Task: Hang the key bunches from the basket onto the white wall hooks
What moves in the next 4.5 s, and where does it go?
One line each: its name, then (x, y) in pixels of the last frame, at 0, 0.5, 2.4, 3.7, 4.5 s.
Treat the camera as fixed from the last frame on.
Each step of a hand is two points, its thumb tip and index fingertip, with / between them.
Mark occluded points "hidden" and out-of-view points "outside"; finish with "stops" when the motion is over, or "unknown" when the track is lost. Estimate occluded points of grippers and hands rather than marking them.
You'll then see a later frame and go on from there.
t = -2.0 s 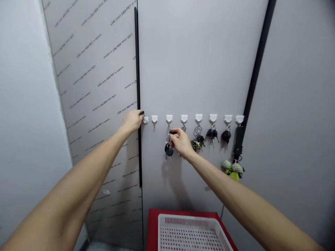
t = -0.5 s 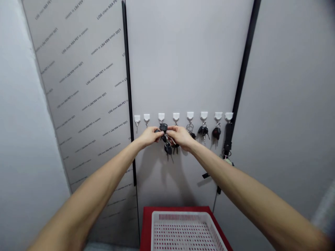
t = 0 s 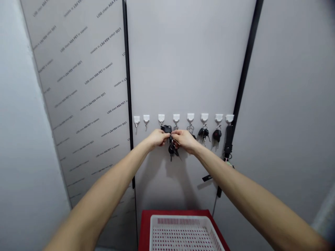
black key with silver carabiner: (167, 130) (165, 112) hidden hidden hidden
key bunch with large black head: (217, 135) (217, 135) (217, 135) (208, 165) (200, 240)
key bunch with round green-gold charm: (192, 132) (192, 132) (196, 249) hidden hidden
bunch of several black and silver keys: (204, 133) (204, 133) (204, 133) (210, 126) (212, 118)
left hand: (170, 135)/(166, 137) (167, 114)/(165, 119) (191, 228)/(192, 227) (210, 115)/(209, 117) (209, 110)/(209, 111)
right hand: (171, 136)/(169, 135) (171, 124)/(167, 123) unknown

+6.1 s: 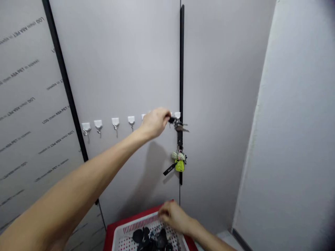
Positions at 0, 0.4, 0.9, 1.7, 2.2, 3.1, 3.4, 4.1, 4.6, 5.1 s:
black strap keychain with green charms: (180, 151) (177, 152) (161, 179) outside outside outside (152, 218) (184, 152) (180, 155) (177, 152)
bunch of several black and silver keys: (177, 124) (160, 215) (142, 239) hidden hidden hidden hidden hidden hidden hidden
left hand: (168, 119)/(169, 118) (151, 212)/(156, 214) (136, 236)/(141, 236) (142, 200)/(145, 208) (150, 153)/(155, 174) outside (150, 218)/(153, 215) (182, 151)/(184, 153) (178, 153)/(180, 154) (154, 207)/(156, 204)
right hand: (164, 215)/(159, 217) (177, 136)/(178, 140) (169, 157)/(172, 162) (141, 236)/(146, 238) (171, 150)/(171, 171) outside (153, 199)/(152, 203) (184, 126)/(185, 134) (177, 130)/(179, 135) (169, 185)/(165, 179)

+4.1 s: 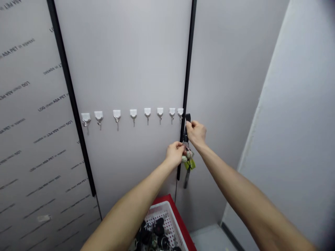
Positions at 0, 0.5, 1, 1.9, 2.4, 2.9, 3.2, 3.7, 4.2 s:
black strap keychain with green charms: (187, 148) (182, 151) (176, 151) stops
black key with silver carabiner: hidden hidden hidden hidden hidden (148, 202) (154, 163) (166, 130) (168, 138)
left hand: (184, 147)/(186, 149) (179, 149)/(182, 150) (153, 200)/(156, 198) (141, 237)/(147, 223) (147, 238)/(151, 223) (151, 205)/(158, 208) (162, 166)/(161, 164) (170, 139)/(168, 135) (147, 213)/(150, 207)
right hand: (188, 122)/(188, 130) (180, 127)/(181, 131) (169, 179)/(165, 174) (154, 231)/(149, 230) (155, 228)/(150, 224) (150, 191)/(153, 191) (161, 147)/(163, 148) (171, 120)/(172, 120) (161, 210)/(157, 207)

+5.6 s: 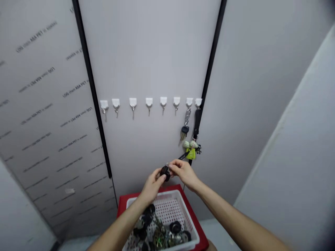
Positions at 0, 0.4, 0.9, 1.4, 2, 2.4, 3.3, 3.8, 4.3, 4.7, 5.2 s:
key bunch with large black head: (165, 172) (174, 119) stops
key bunch with round green-gold charm: (160, 238) (160, 238) (160, 238) (160, 238) (165, 215) (165, 201) (160, 143) (162, 127) stops
black keys on large ring: hidden hidden hidden hidden hidden hidden (168, 212) (168, 212) (162, 207) (163, 210) (153, 192)
left hand: (166, 175)/(167, 169) (174, 126)/(170, 118) (163, 145)/(162, 141) (152, 225)/(159, 216) (161, 212)/(163, 201) (164, 202)/(166, 198) (161, 133)/(160, 131) (160, 121)/(161, 115) (155, 212)/(159, 207) (153, 214)/(158, 205) (157, 187)/(159, 190)
right hand: (169, 165)/(169, 168) (181, 110)/(181, 113) (182, 122)/(181, 118) (163, 228)/(161, 221) (163, 195)/(166, 195) (163, 178)/(168, 179) (166, 134)/(166, 136) (165, 115)/(164, 113) (169, 211)/(166, 208) (167, 207)/(163, 208) (157, 181)/(155, 177)

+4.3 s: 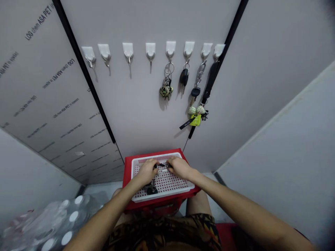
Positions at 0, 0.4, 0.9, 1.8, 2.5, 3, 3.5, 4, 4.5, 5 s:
black keys on large ring: (164, 166) (165, 168) (156, 154) (149, 82) (151, 80) stops
black-headed key bunch: (148, 169) (148, 169) (148, 169) (148, 169) (146, 169) (135, 130) (126, 75) (132, 79) stops
bunch of several black and silver keys: hidden hidden hidden (140, 181) (140, 181) (140, 181) (140, 181) (140, 181) (142, 181) (143, 165)
left hand: (157, 170)/(161, 166) (156, 171)/(160, 164) (160, 150)/(162, 153) (148, 92)/(148, 90) (147, 173)/(149, 164) (139, 130)/(142, 129) (122, 78)/(124, 83) (125, 92)/(126, 94) (138, 172)/(141, 168) (145, 172)/(144, 157)
right hand: (170, 168)/(168, 167) (168, 166)/(165, 167) (160, 145)/(158, 142) (156, 76)/(153, 68) (153, 168)/(151, 170) (138, 122)/(137, 123) (125, 59)/(120, 59) (135, 66)/(130, 63) (149, 180)/(143, 176) (145, 162)/(145, 165)

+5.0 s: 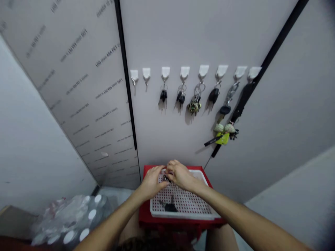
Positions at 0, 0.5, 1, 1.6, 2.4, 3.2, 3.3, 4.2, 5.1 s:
black-headed key bunch: (164, 96) (164, 96) (164, 96) (164, 96) (164, 96) (164, 96) (164, 96) (164, 96) (166, 75)
bunch of several black and silver keys: (167, 177) (148, 105) (144, 90) (146, 95) stops
small black key bunch: (170, 207) (170, 207) (170, 207) (170, 207) (161, 174) (131, 87) (131, 89) (132, 82) (133, 82)
left hand: (168, 185)/(167, 169) (149, 108)/(150, 107) (143, 92)/(143, 94) (151, 132)/(152, 131) (168, 180)/(170, 169) (131, 86)/(132, 88) (131, 90)/(132, 92) (177, 96)/(157, 62) (134, 83)/(138, 84)
right hand: (168, 175)/(168, 177) (152, 100)/(151, 102) (149, 83)/(146, 84) (155, 125)/(151, 122) (167, 170)/(163, 172) (135, 81)/(132, 82) (135, 81)/(131, 81) (180, 97)/(203, 60) (168, 70)/(167, 64)

